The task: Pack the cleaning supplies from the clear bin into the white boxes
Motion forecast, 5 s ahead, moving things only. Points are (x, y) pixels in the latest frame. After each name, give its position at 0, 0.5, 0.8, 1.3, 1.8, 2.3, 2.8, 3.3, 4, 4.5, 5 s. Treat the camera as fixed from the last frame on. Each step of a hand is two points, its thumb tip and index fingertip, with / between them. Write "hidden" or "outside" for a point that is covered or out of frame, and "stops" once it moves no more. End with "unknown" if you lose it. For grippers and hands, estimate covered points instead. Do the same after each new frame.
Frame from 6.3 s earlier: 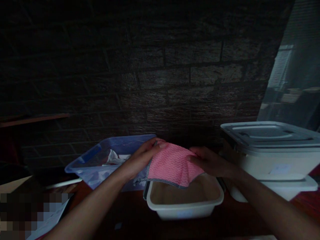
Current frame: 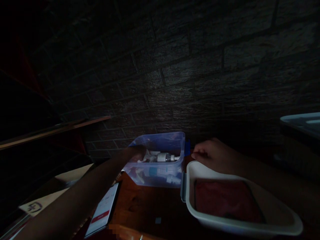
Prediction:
pair of white gloves: hidden hidden (147, 156) (139, 130) (179, 137) (214, 141) (223, 167) (224, 165) (235, 167) (228, 168) (236, 155)
right hand: (193, 155)/(196, 162) (199, 157)/(199, 162) (200, 158)/(201, 164) (203, 160)/(204, 164) (207, 145)/(205, 141) (209, 141)/(208, 146) (227, 152)/(226, 158) (230, 138)/(227, 145) (233, 151)/(230, 151) (227, 146)/(230, 155) (248, 126)/(240, 134)

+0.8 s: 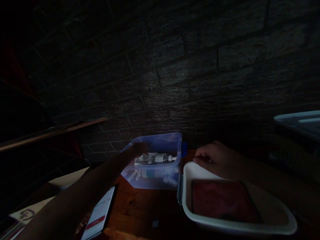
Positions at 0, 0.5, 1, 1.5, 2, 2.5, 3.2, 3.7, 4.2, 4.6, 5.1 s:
pair of white gloves: (144, 159) (135, 132) (175, 138) (209, 143) (218, 169) (220, 166) (230, 169) (223, 170) (231, 156) (234, 166) (228, 164)
left hand: (154, 151)/(153, 147) (136, 124)/(133, 126) (166, 119)/(167, 122) (196, 122)/(193, 123) (219, 150)/(217, 150) (217, 159)/(212, 152) (228, 149)/(224, 153) (223, 145)/(220, 153) (216, 155)/(220, 160) (239, 170)/(235, 175) (244, 176)/(229, 146)
right hand: (196, 160)/(197, 165) (200, 161)/(200, 165) (202, 146)/(201, 143) (205, 142)/(204, 147) (222, 153)/(222, 158) (225, 138)/(223, 146) (228, 152)/(226, 151) (222, 147)/(226, 156) (243, 126)/(235, 134) (232, 128)/(229, 136) (218, 135)/(220, 145)

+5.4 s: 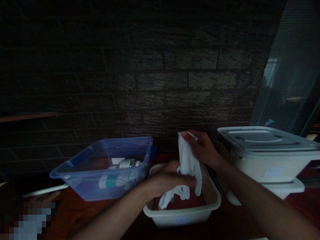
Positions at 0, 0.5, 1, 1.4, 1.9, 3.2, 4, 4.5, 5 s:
pair of white gloves: (186, 168) (184, 160) (186, 168) (174, 167) (178, 164) (181, 177) (180, 173) (178, 177) (176, 166)
left hand: (198, 183)/(196, 176) (187, 175)/(183, 155) (195, 184)/(192, 181) (166, 148)/(173, 140) (177, 152)/(175, 160) (185, 163)/(181, 157) (178, 160)/(178, 167) (176, 160)/(181, 164) (178, 161)/(178, 153)

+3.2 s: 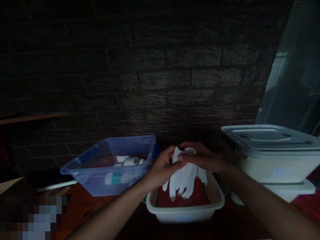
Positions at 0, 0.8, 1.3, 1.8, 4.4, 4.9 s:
pair of white gloves: (183, 175) (183, 172) (180, 175) (178, 165) (183, 190) (186, 196)
left hand: (187, 162)/(184, 155) (180, 158)/(180, 166) (179, 159)/(184, 162) (180, 159)/(180, 152) (177, 203)/(177, 204) (179, 203)/(181, 204)
right hand: (182, 153)/(179, 152) (182, 144)/(179, 143) unknown

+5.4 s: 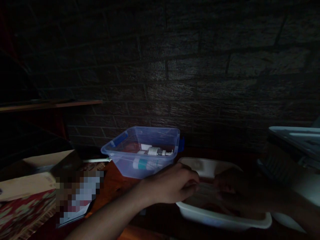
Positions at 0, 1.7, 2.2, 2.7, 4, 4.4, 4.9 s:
pair of white gloves: (207, 196) (208, 189) stops
white bottle with teal label: (146, 164) (146, 164) (148, 162) (151, 160) (243, 120) (222, 115) (219, 117)
left hand: (198, 189)/(200, 192) (169, 155)/(170, 153) unknown
right hand: (220, 193)/(219, 193) (174, 149)/(170, 153) (174, 149)/(171, 154) (173, 149)/(172, 153) (212, 141)/(211, 133) (210, 139)/(208, 126) (202, 145)/(203, 131)

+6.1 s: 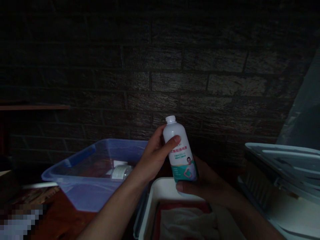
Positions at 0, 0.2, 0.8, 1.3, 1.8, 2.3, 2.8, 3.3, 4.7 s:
white bottle with teal label: (180, 152) (177, 151) (178, 153) (177, 157) (175, 158) (176, 152) (178, 152) (178, 151) (177, 155)
left hand: (180, 137)/(176, 128) (176, 135)/(171, 126) (177, 134)/(173, 124) (177, 135)/(174, 131) (177, 134)/(172, 130) (174, 133)/(170, 127) (175, 133)/(169, 121) (175, 133)/(170, 122) (172, 132)/(170, 128)
right hand: (179, 186)/(177, 151) (181, 191)/(176, 154) (178, 190)/(174, 158) (181, 195)/(174, 157) (178, 202)/(172, 163) (178, 188)/(176, 157) (181, 190)/(174, 158) (179, 190)/(174, 157) (175, 193)/(175, 159)

